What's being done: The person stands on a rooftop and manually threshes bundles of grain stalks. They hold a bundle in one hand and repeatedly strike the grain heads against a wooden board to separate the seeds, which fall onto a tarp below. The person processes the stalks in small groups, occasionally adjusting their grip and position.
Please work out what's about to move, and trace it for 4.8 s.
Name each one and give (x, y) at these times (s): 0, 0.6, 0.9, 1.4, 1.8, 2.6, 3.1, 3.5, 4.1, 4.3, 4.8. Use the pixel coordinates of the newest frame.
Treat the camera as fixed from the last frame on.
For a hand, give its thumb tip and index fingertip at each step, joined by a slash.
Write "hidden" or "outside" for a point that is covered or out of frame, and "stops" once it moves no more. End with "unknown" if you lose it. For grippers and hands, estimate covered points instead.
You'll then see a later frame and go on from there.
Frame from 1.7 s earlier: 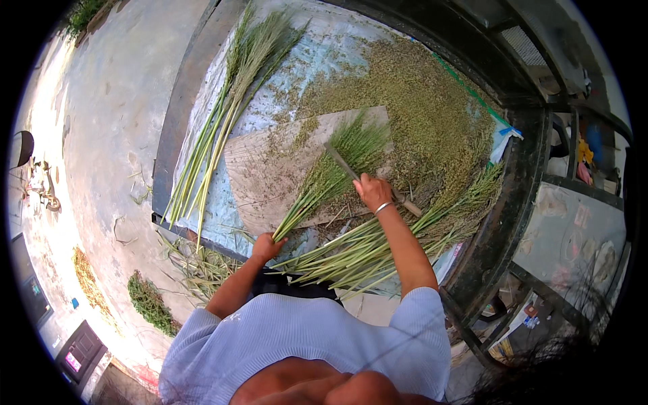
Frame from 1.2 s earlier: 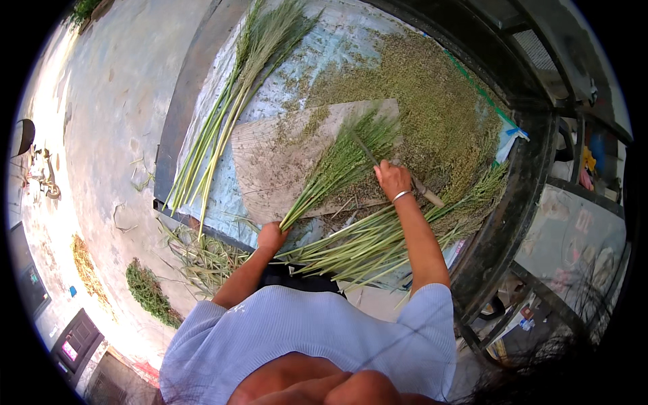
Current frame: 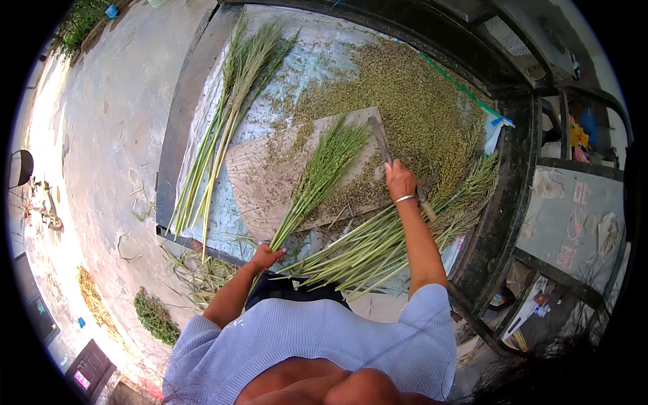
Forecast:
long cleaver with wooden handle: (396, 170) (358, 195) (397, 160) (346, 222) (395, 177) (349, 209) (344, 213) (416, 201) (392, 271) (375, 276) (346, 271)
bundle of wispy green sorghum stalks: (308, 198) (308, 198) (307, 195) (303, 194) (295, 198) (300, 201) (300, 194) (303, 191) (310, 180) (303, 185) (293, 208)
left hand: (286, 251)/(280, 257) (286, 250)/(281, 257) (283, 251)/(275, 259) (265, 232)/(266, 216) (272, 231)/(262, 226) (269, 228)/(263, 223) (260, 222)/(262, 212) (264, 226)/(261, 215) (286, 216)/(278, 220) (282, 222)/(282, 233) (275, 245)/(278, 245)
right hand: (384, 166)/(393, 170) (349, 190)/(359, 190) (386, 155)/(394, 159) (340, 216)/(351, 218) (386, 169)/(394, 174) (329, 206)/(339, 205) (322, 208)/(333, 206) (413, 196)/(419, 199) (389, 268)/(393, 272) (372, 271)/(377, 273) (341, 272)/(350, 267)

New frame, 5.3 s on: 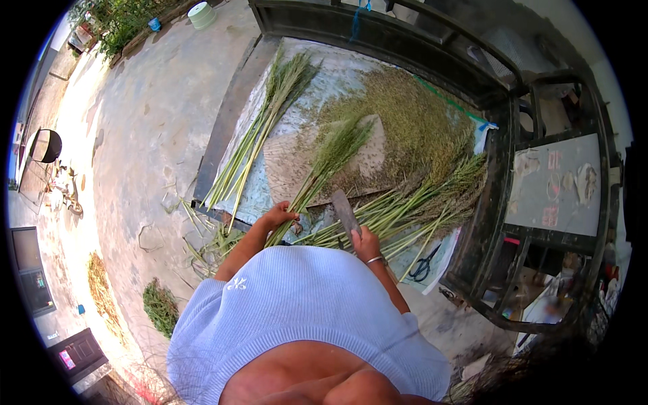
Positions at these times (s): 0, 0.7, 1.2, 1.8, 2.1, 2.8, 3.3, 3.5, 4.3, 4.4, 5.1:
long cleaver with wooden handle: (355, 235) (349, 197) (362, 191) (390, 183) (408, 187) (389, 260) (374, 275) (376, 283) (411, 281) (414, 273) (409, 254)
bundle of wispy green sorghum stalks: (310, 188) (312, 190) (315, 197) (311, 193) (306, 192) (253, 133) hidden hidden hidden hidden hidden
bundle of seed-laden sorghum stalks: hidden hidden hidden hidden hidden hidden hidden hidden (381, 179) (382, 180) (397, 171)
left hand: (296, 215)/(295, 210) (286, 212)/(284, 213) (281, 217)/(281, 212) (277, 208)/(277, 199) (276, 210)/(276, 209) (254, 140)/(247, 132) (322, 197)/(318, 196) (368, 228)/(361, 223) (374, 193)/(373, 191) (373, 197)/(374, 193) (387, 182)/(388, 180)
right hand: (352, 231)/(360, 233) (338, 193)/(347, 194) (349, 184)/(357, 185) (382, 177)/(389, 181) (407, 184)/(412, 191) (389, 257)/(392, 261) (376, 271)/(377, 275) (378, 278)/(378, 283) (417, 277)/(412, 279) (424, 268)/(417, 269) (419, 222)/(413, 220)

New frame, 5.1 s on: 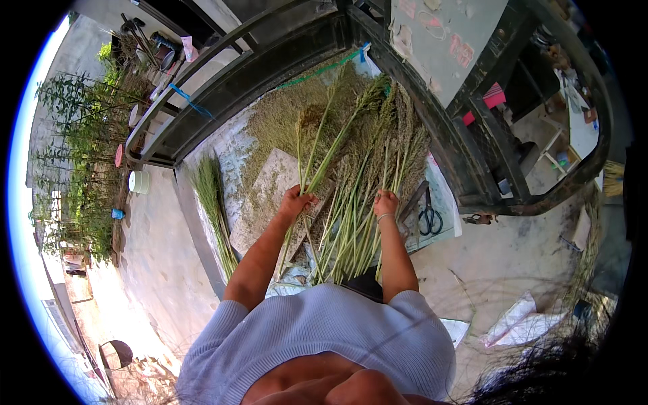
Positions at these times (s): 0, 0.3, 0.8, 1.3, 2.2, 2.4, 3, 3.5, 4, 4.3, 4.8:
bundle of seed-laden sorghum stalks: (311, 177) (304, 159) (299, 180) (305, 184) (285, 172) (278, 163) (281, 184) (292, 194) (297, 207) (304, 216) (303, 223)
left hand: (311, 193)/(312, 190) (298, 177)/(296, 177) (299, 200)/(293, 202) (303, 206)/(302, 209) (278, 207)/(276, 208) (262, 207)/(261, 209) (261, 224)/(258, 227) (276, 238)/(275, 241) (284, 245)/(285, 248) (290, 255)/(293, 257) (285, 286)/(279, 275)
right hand: (384, 188)/(379, 191) (298, 185)/(296, 191) (288, 212)/(293, 219) (313, 183)/(306, 187) (300, 165)/(295, 166) (304, 141)/(299, 142) (306, 172)/(302, 175) (298, 189)/(296, 191) (302, 201)/(298, 199) (305, 217)/(303, 221) (306, 216)/(300, 217)

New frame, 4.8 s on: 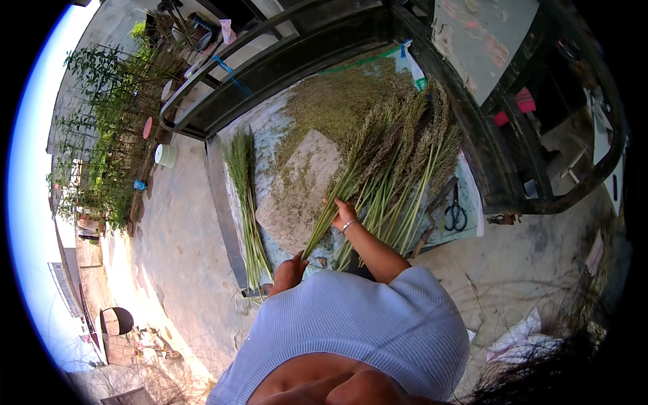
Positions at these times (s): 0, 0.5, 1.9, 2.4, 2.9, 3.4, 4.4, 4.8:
bundle of seed-laden sorghum stalks: (333, 202) (338, 204) (315, 196) (331, 201) (333, 202) (330, 199) (333, 198) (323, 199)
left hand: (308, 263)/(302, 252) (308, 278)/(301, 260) (312, 233)/(309, 239) (323, 231)/(322, 238) (330, 232)/(325, 239) (325, 231)/(321, 240) (330, 220)/(325, 227) (319, 232)/(311, 233)
right hand: (336, 197)/(331, 198) (339, 196)/(333, 201) (359, 198)/(358, 203) (332, 209)/(332, 219) (325, 211)/(330, 224) (364, 202)/(368, 208) (310, 258)/(315, 262) (431, 211)/(439, 216)

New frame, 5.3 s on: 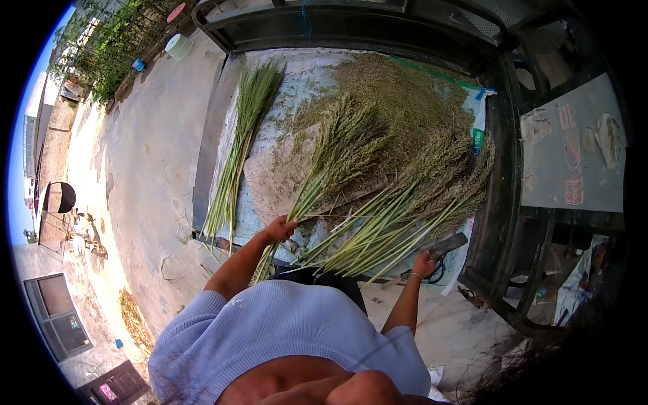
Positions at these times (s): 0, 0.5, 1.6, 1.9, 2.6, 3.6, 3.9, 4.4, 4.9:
long cleaver with wooden handle: (425, 258) (315, 203) (368, 172) (364, 176) (356, 187) (369, 180) (313, 209) (316, 218) (317, 218)
bundle of seed-laden sorghum stalks: (311, 190) (309, 188) (313, 195) (310, 195) (296, 204) (291, 204) (287, 206) (291, 201) (290, 201)
left hand: (297, 221)/(293, 228) (287, 216)/(277, 217) (288, 216)/(283, 224) (288, 215)/(282, 224) (276, 227)/(272, 234) (270, 227)/(263, 234) (266, 226)/(259, 235) (273, 223)/(269, 234) (274, 221)/(268, 233)
right hand: (430, 250)/(427, 250) (304, 212)/(308, 209) (366, 174)/(376, 178) (362, 178)/(371, 182) (354, 188)/(363, 191) (368, 177)/(378, 179) (311, 212)/(320, 212) (318, 218)/(326, 218) (316, 221)/(324, 220)

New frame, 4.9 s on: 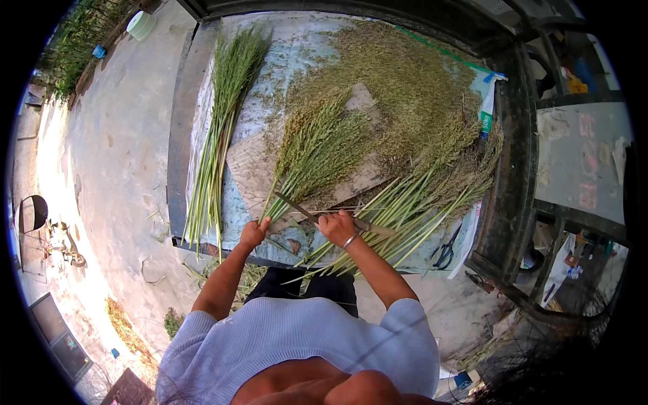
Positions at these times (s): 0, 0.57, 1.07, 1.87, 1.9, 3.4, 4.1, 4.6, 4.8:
long cleaver with wooden handle: (330, 218) (333, 215) (324, 203) (377, 152) (381, 148) (390, 162) (354, 167) (365, 170) (356, 178)
left hand: (270, 218)/(263, 231) (268, 218)/(261, 226) (265, 218)/(256, 224) (261, 215)/(252, 220) (261, 214)/(252, 220) (271, 214)/(261, 219) stops
right hand: (321, 216)/(332, 215) (327, 214)/(337, 213) (322, 197)/(329, 192) (365, 149)/(374, 150) (369, 145)/(378, 147) (369, 150)/(377, 152) (344, 163)/(352, 165) (352, 161)/(361, 161) (344, 179)/(347, 178)

